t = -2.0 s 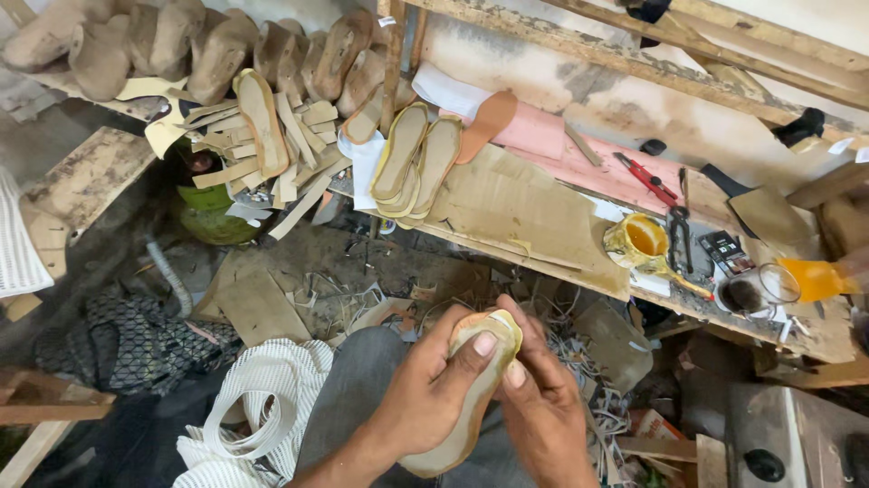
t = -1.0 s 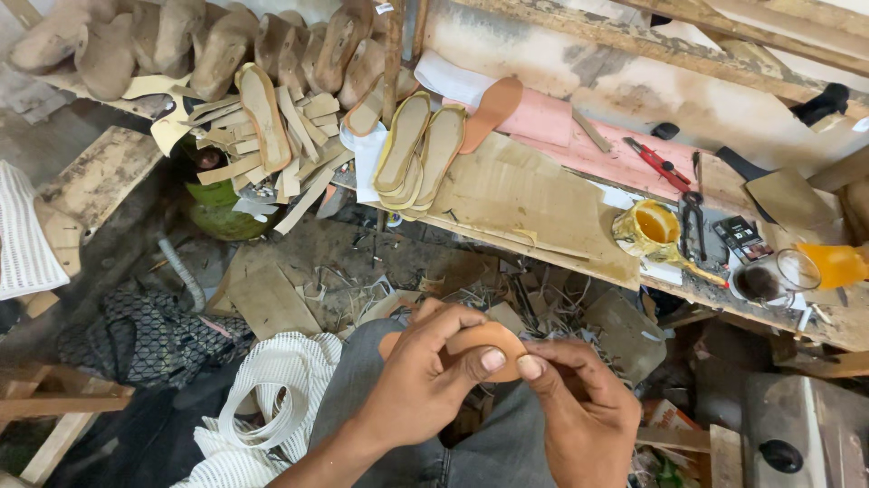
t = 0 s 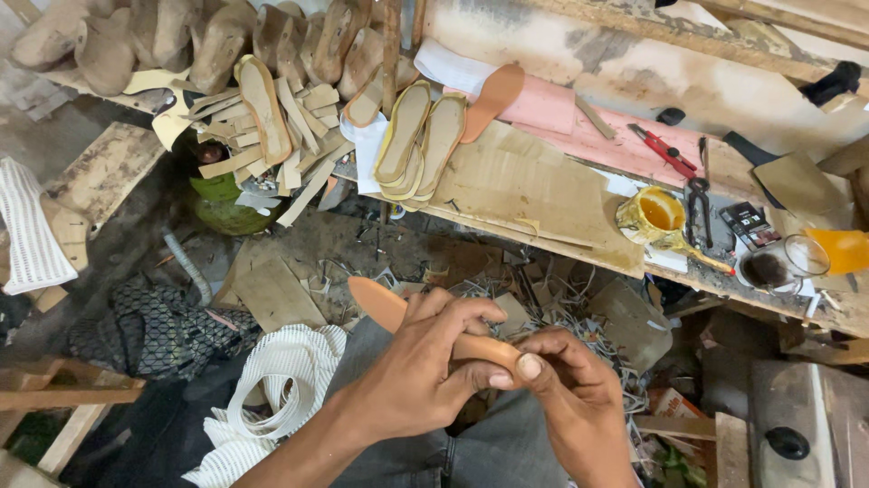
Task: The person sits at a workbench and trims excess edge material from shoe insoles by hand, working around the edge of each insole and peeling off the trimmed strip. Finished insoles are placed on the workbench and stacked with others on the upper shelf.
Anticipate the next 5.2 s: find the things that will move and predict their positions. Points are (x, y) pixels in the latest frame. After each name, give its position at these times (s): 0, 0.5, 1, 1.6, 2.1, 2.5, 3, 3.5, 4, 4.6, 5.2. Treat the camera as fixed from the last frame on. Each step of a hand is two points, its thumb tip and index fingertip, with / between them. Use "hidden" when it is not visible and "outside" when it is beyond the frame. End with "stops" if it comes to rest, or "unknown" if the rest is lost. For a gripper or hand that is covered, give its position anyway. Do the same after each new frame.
beige insole with orange backing and folded edge: (441, 336) (438, 337) (472, 392) (458, 377) (465, 400) (468, 394) (440, 390) (400, 383) (382, 371) (392, 237) (420, 231)
left hand: (505, 379)/(495, 316) (514, 424)/(527, 338) (506, 339)/(514, 320) (507, 334)/(509, 316) (515, 355)/(522, 316) (518, 345)/(519, 309) (506, 369)/(527, 322) (498, 378)/(515, 341) (482, 373)/(498, 342) (459, 305)/(448, 283) (473, 326)/(474, 305)
right hand: (521, 353)/(517, 349) (562, 338)/(544, 336) (528, 365)/(537, 317) (525, 351)/(530, 319) (556, 355)/(524, 357) (532, 348)/(525, 328) (542, 372)/(513, 362) (532, 386)/(507, 381) (499, 369)/(489, 384) (498, 332)/(474, 322) (504, 342)/(485, 330)

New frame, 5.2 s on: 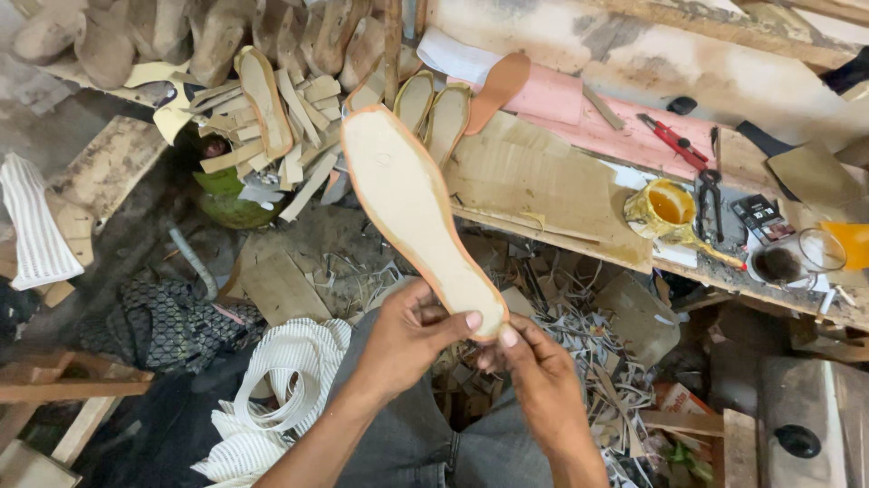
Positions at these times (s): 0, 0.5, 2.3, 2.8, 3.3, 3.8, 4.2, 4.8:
beige insole with orange backing and folded edge: (424, 224) (436, 280) (266, 102) stops
beige insole with orange backing and yellow rim: (409, 111) (409, 111) (409, 111) (398, 112) (397, 127) (492, 229) (481, 320) (509, 373)
left hand: (477, 322)/(478, 300) (403, 229)/(384, 180) (377, 143)/(359, 140) (403, 168)/(393, 154) (401, 163)/(379, 136) (475, 289)/(475, 248) (480, 318)/(485, 285) (512, 372)/(508, 332)
right hand: (509, 338)/(490, 326) (494, 391)/(502, 336) (796, 358)/(774, 362) (588, 363)/(580, 352) (558, 374)/(551, 360) (540, 329)/(542, 302) (516, 345)/(503, 330) (562, 338)/(552, 320)

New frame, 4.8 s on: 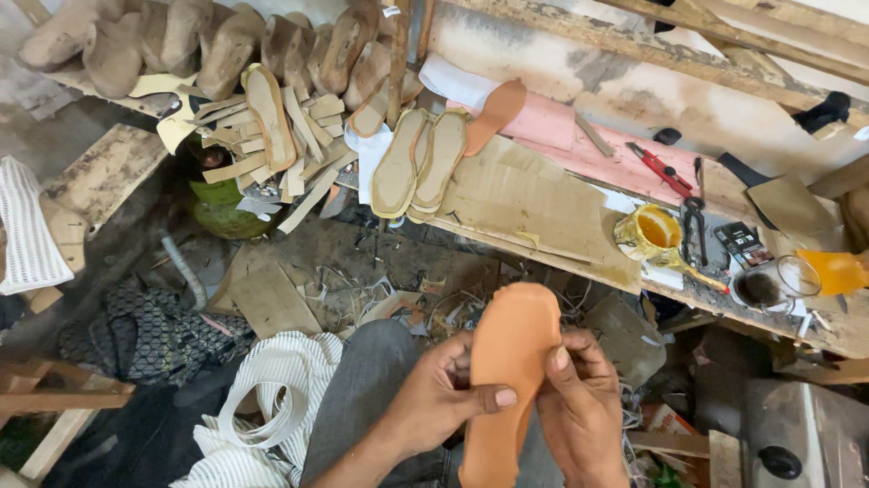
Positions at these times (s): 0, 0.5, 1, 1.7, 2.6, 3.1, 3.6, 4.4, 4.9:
beige insole with orange backing and yellow rim: (506, 389) (482, 366) (478, 362) (481, 367) (476, 359) (476, 364) (477, 399) (481, 380) (525, 402)
left hand: (508, 389)/(504, 349) (485, 376)/(492, 331) (471, 374)/(482, 307) (479, 302)/(497, 277) (472, 292)/(481, 273) (489, 312)/(487, 281) (513, 352)/(509, 307) (482, 305)/(495, 282) (485, 332)/(518, 339)
right hand: (557, 356)/(547, 339) (577, 360)/(565, 349) (558, 366)/(544, 361) (530, 385)/(494, 371) (504, 378)/(470, 379) (541, 370)/(506, 346) (542, 367)/(511, 361) (499, 372)/(510, 333) (525, 372)/(548, 320)

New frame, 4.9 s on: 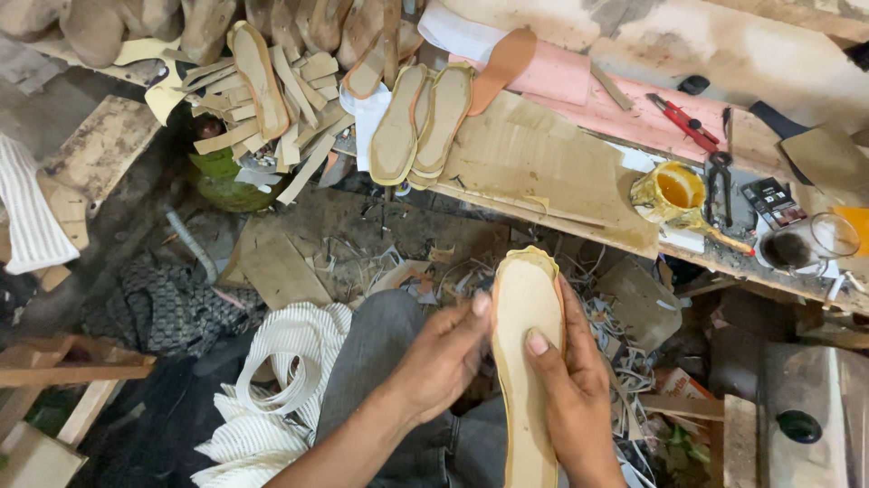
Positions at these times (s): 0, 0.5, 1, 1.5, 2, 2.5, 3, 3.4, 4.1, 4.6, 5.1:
beige insole with orange backing and yellow rim: (530, 373) (516, 376) (510, 361) (498, 358) (524, 345) (514, 386) (523, 402) (436, 349) (414, 359) (489, 367) (404, 210)
left hand: (488, 302)/(524, 308) (498, 326)/(522, 336) (490, 337)/(505, 357) (489, 353)/(497, 367) (496, 380)/(495, 395) (491, 353)/(494, 310) (520, 316)/(520, 288) (504, 326)/(533, 292) (497, 340)/(517, 308) (524, 333)/(526, 303) (505, 303)/(502, 281)
right hand: (530, 341)/(556, 287) (532, 324)/(552, 286) (523, 309)/(538, 277) (529, 299)/(544, 268) (544, 288)/(557, 263) (528, 322)/(552, 278) (532, 338)/(539, 301) (570, 343)/(521, 339) (523, 369)/(495, 364) (555, 336)/(536, 344) (527, 357)/(525, 306)

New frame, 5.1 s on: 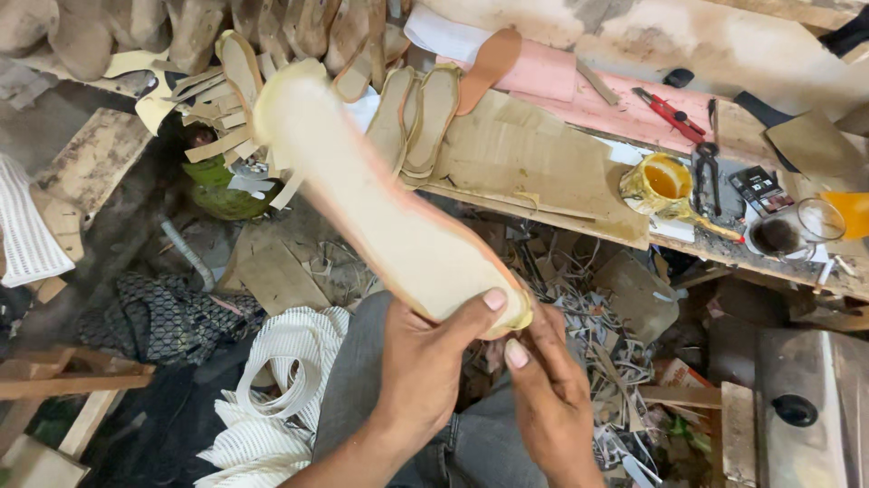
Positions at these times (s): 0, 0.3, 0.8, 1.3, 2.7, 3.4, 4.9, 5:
beige insole with orange backing and yellow rim: (391, 206) (378, 275) (395, 256) (385, 237) (438, 225) (471, 271) (477, 328) (476, 324)
left hand: (491, 293)/(488, 272) (499, 299)/(500, 286) (499, 307)/(505, 301) (501, 314)/(507, 309) (496, 347)/(498, 311) (495, 387)/(508, 335) (520, 340)/(503, 309) (520, 340)/(502, 312)
right hand: (517, 347)/(514, 297) (502, 355)/(538, 297) (534, 344)/(518, 327) (536, 343)/(516, 338) (529, 361)/(508, 372) (507, 353)/(495, 347) (564, 330)/(554, 314) (564, 319)/(542, 311)

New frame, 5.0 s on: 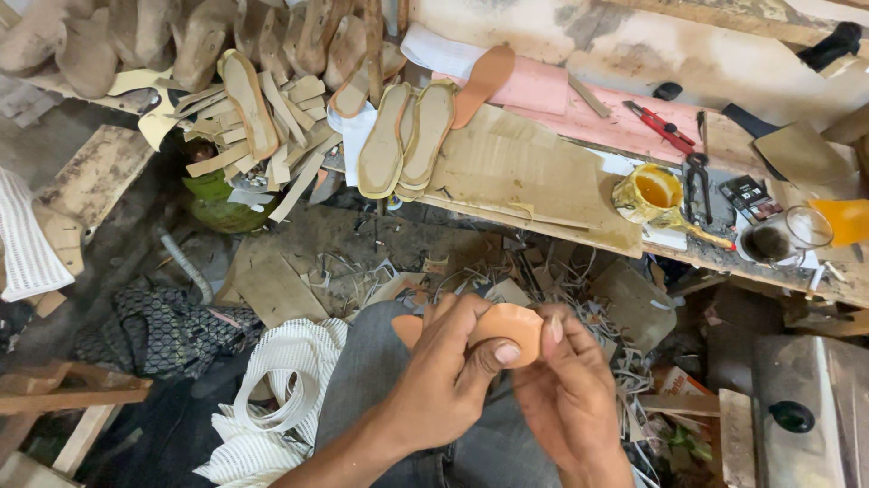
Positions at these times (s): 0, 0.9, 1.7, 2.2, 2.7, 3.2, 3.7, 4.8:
beige insole with orange backing and yellow rim: (471, 333) (492, 339) (466, 392) (445, 402) (440, 410) (461, 384) (461, 387) (495, 315)
left hand: (514, 349)/(496, 322) (500, 339)/(496, 301) (501, 323)/(499, 321) (502, 341)/(503, 350) (501, 365)/(507, 376) (485, 323)/(496, 309) (498, 331)/(504, 299) (467, 297)/(458, 266)
right hand: (557, 328)/(535, 320) (527, 352)/(517, 327) (507, 365)/(528, 311) (540, 376)/(542, 339) (566, 353)/(534, 349) (552, 356)/(519, 315) (557, 345)/(526, 321) (558, 318)/(555, 294)

